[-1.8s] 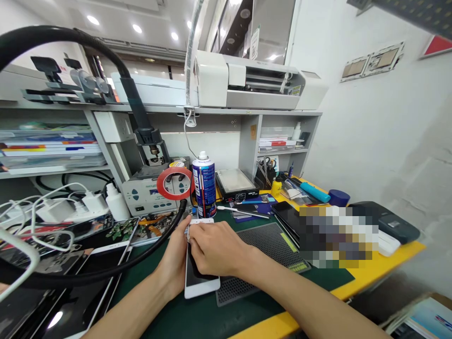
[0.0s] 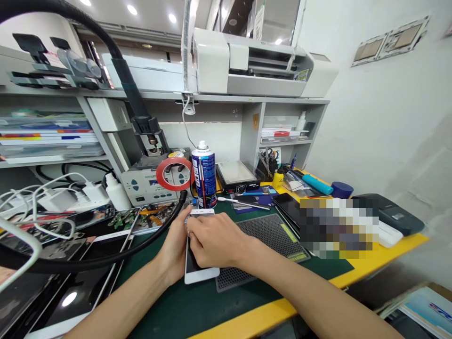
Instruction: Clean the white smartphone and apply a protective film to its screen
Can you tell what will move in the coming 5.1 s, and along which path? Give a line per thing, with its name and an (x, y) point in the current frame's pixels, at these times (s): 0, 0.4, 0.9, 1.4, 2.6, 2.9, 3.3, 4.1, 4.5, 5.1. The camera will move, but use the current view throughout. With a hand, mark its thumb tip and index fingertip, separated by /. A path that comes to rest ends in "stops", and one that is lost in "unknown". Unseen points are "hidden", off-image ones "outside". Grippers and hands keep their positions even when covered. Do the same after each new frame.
left hand: (199, 208)/(208, 216) (199, 207)/(208, 216) (198, 208)/(204, 220) (198, 208)/(200, 224) (198, 209)/(199, 225) (198, 209)/(202, 224) (200, 210)/(211, 214) (199, 209)/(211, 214) (199, 209)/(212, 214) (199, 209)/(206, 219)

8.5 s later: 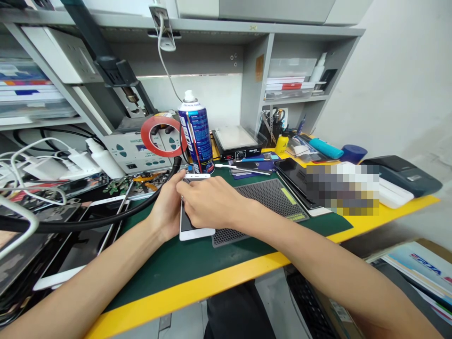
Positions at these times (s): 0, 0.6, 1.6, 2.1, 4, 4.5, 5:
small white cleaning wipe: hidden hidden hidden (182, 192) hidden (184, 174) (196, 177)
right hand: (189, 199)/(186, 196) (192, 200)/(186, 197) (193, 204)/(182, 197) (191, 195)/(188, 195) (179, 187)/(183, 185) (186, 174)/(187, 172) (191, 171)/(194, 176)

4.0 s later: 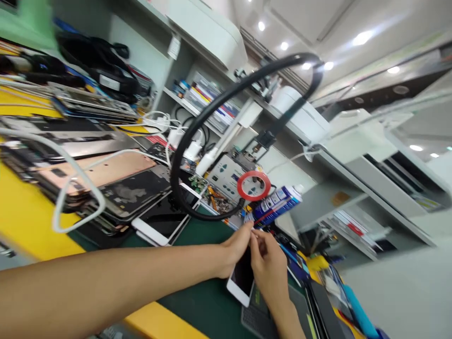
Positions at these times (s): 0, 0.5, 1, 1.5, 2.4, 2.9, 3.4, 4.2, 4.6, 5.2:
white smartphone: hidden (246, 264) (248, 265) (250, 270) (243, 242) hidden hidden (279, 281) (276, 257) (279, 262)
small white cleaning wipe: hidden (255, 227) (261, 238) (270, 245) (275, 276) (283, 274) (285, 268) hidden hidden hidden
right hand: (252, 237)/(250, 235) (259, 231)/(255, 226) (264, 233)/(257, 233) (271, 238)/(264, 241) (271, 268)/(274, 270) (282, 267)/(274, 260) (280, 254)/(269, 250) (283, 241)/(279, 239) (294, 247)/(288, 242) (287, 246)/(277, 236)

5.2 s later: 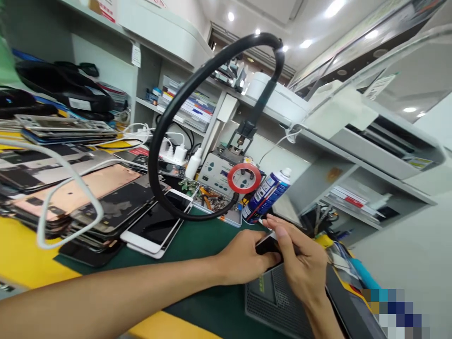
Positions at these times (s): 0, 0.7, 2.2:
white smartphone: (272, 249) (263, 238) (310, 269)
left hand: (282, 259)/(278, 262) (277, 234)/(273, 230) outside
right hand: (278, 231)/(267, 223) (293, 231)/(294, 251) (286, 223)/(280, 247)

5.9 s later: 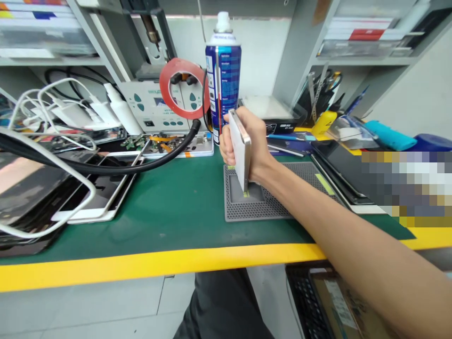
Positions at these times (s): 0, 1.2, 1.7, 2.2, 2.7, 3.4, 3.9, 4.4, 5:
white smartphone: (240, 151) (242, 136) (265, 143) (273, 128) (236, 141) (237, 157) (238, 161) (238, 165) (233, 147)
right hand: (226, 109)/(241, 133) (239, 115)/(235, 133) (260, 97)/(257, 134) (281, 81)/(269, 107) (245, 141)/(233, 141) (238, 164)/(232, 160) (235, 164)/(231, 161) (243, 172)/(233, 155) (252, 144)/(246, 132)

